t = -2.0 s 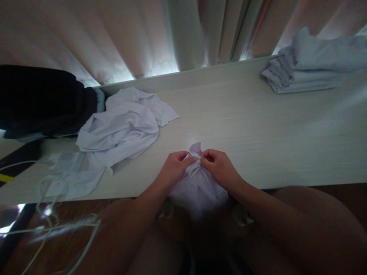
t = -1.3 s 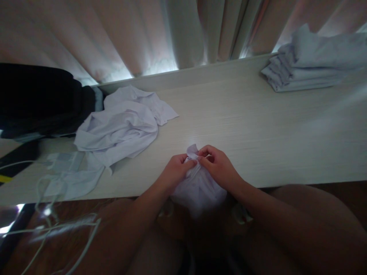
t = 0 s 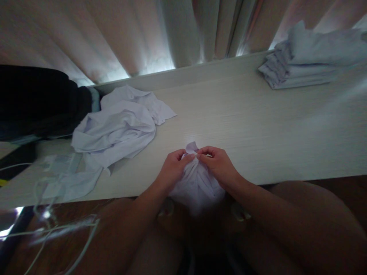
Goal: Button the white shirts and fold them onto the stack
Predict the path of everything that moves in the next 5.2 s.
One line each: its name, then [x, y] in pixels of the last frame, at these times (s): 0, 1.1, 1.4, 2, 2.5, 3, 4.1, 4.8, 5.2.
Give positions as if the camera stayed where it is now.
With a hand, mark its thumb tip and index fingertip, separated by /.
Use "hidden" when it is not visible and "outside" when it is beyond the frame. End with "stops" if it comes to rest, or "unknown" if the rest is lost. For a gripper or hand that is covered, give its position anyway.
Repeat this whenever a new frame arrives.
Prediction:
white collared shirt: [197, 186] [189, 184] [188, 187] [187, 190] [187, 191] [186, 184] [187, 176] [167, 175] [187, 178]
left hand: [195, 154]/[196, 156] [191, 159]/[190, 163] [186, 173]/[183, 172] [186, 178]/[183, 176] [185, 178]/[182, 175] [181, 158]/[179, 162] [177, 159]/[172, 163] [134, 117]/[126, 124] [185, 151]/[184, 148]
right hand: [198, 155]/[196, 155] [193, 158]/[196, 160] [191, 164]/[190, 148] [187, 169]/[190, 165] [191, 167]/[199, 170] [194, 159]/[205, 153] [195, 150]/[198, 149] [190, 141]/[193, 147] [197, 146]/[198, 151]

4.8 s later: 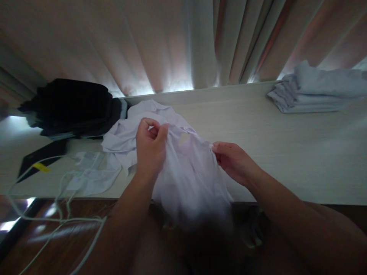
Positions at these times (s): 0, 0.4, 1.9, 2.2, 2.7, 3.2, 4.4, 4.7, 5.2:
white collared shirt: [190, 177] [204, 184] [208, 188] stops
left hand: [169, 127]/[163, 132] [203, 159]/[202, 157] [207, 161]/[207, 165] [207, 161]/[206, 165] [206, 161]/[205, 167] [207, 162]/[206, 168] [210, 168]/[215, 173] [208, 168]/[213, 175] [208, 168]/[210, 175]
right hand: [211, 150]/[212, 156] [216, 155]/[216, 160] [213, 162]/[211, 164] [212, 163]/[210, 164] [214, 165]/[210, 165] [211, 168]/[210, 166] stops

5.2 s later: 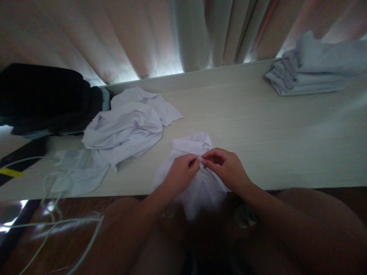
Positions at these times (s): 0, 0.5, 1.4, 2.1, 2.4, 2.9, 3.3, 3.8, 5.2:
white collared shirt: [198, 183] [198, 184] [198, 183] [197, 182] [197, 182] [196, 180] [195, 179] [190, 174] [196, 170]
left hand: [200, 161]/[202, 168] [199, 161]/[198, 170] [200, 160]/[199, 165] [198, 157]/[196, 163] [196, 156]/[193, 163] [193, 153]/[190, 159] [191, 151]/[189, 157] [171, 117]/[171, 126] [187, 147]/[188, 149]
right hand: [202, 161]/[203, 159] [203, 162]/[205, 160] [203, 160]/[203, 163] [205, 159]/[206, 164] [205, 158]/[206, 163] [205, 159]/[209, 166] [205, 159]/[207, 165] [199, 157]/[194, 161] [203, 147]/[208, 151]

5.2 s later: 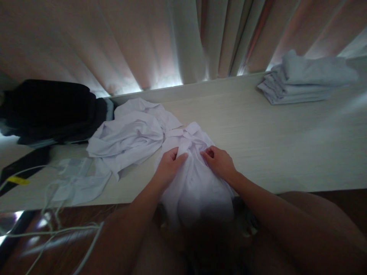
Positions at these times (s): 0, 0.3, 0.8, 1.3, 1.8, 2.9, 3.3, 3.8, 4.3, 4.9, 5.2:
left hand: [187, 154]/[188, 156] [193, 154]/[194, 156] [197, 156]/[198, 158] [198, 157]/[198, 161] [198, 158]/[200, 160] [200, 162]/[189, 168] [200, 164]/[188, 169] [200, 162]/[192, 170] [197, 163]/[188, 169] [200, 162]/[198, 165] [197, 158]/[197, 161]
right hand: [202, 153]/[208, 157] [207, 153]/[208, 156] [205, 155]/[204, 159] [204, 156]/[203, 159] [205, 158]/[201, 159] [201, 165]/[201, 163] [200, 168]/[201, 166] [204, 169]/[204, 166] [201, 167]/[202, 165] [200, 165]/[202, 162] [200, 164]/[202, 166]

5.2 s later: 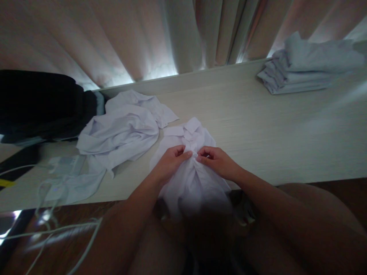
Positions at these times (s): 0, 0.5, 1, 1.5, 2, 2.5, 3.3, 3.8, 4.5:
left hand: [194, 153]/[193, 155] [189, 151]/[183, 156] [193, 179]/[186, 178] [187, 142]/[189, 141] [197, 155]/[197, 147] [196, 150]/[194, 152] [202, 155]/[198, 158] [201, 154]/[196, 159] [203, 158]/[199, 159]
right hand: [197, 158]/[199, 160] [199, 157]/[202, 160] [204, 148]/[207, 152] [213, 131]/[216, 130] [209, 170]/[215, 173] [213, 149]/[213, 156] [206, 159]/[210, 166] [205, 163]/[205, 164] [204, 163]/[202, 161]

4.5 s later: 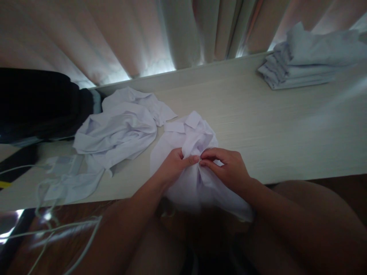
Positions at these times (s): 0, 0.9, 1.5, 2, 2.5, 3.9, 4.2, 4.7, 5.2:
white collared shirt: [196, 172] [196, 172] [195, 172] [196, 170] [197, 169] [205, 164] [204, 160] stops
left hand: [201, 157]/[198, 157] [201, 159]/[193, 161] [198, 155]/[193, 161] [199, 153]/[196, 153] [195, 153]/[193, 154] [194, 161]/[192, 173] [193, 146]/[195, 153] [195, 152]/[197, 157] [201, 152]/[201, 153]
right hand: [202, 161]/[200, 160] [205, 163]/[204, 161] [201, 161]/[202, 160] [201, 159]/[204, 156] [204, 159]/[206, 160] [218, 127]/[217, 132] [216, 117]/[216, 121] [210, 157]/[226, 165] [223, 138]/[225, 150]

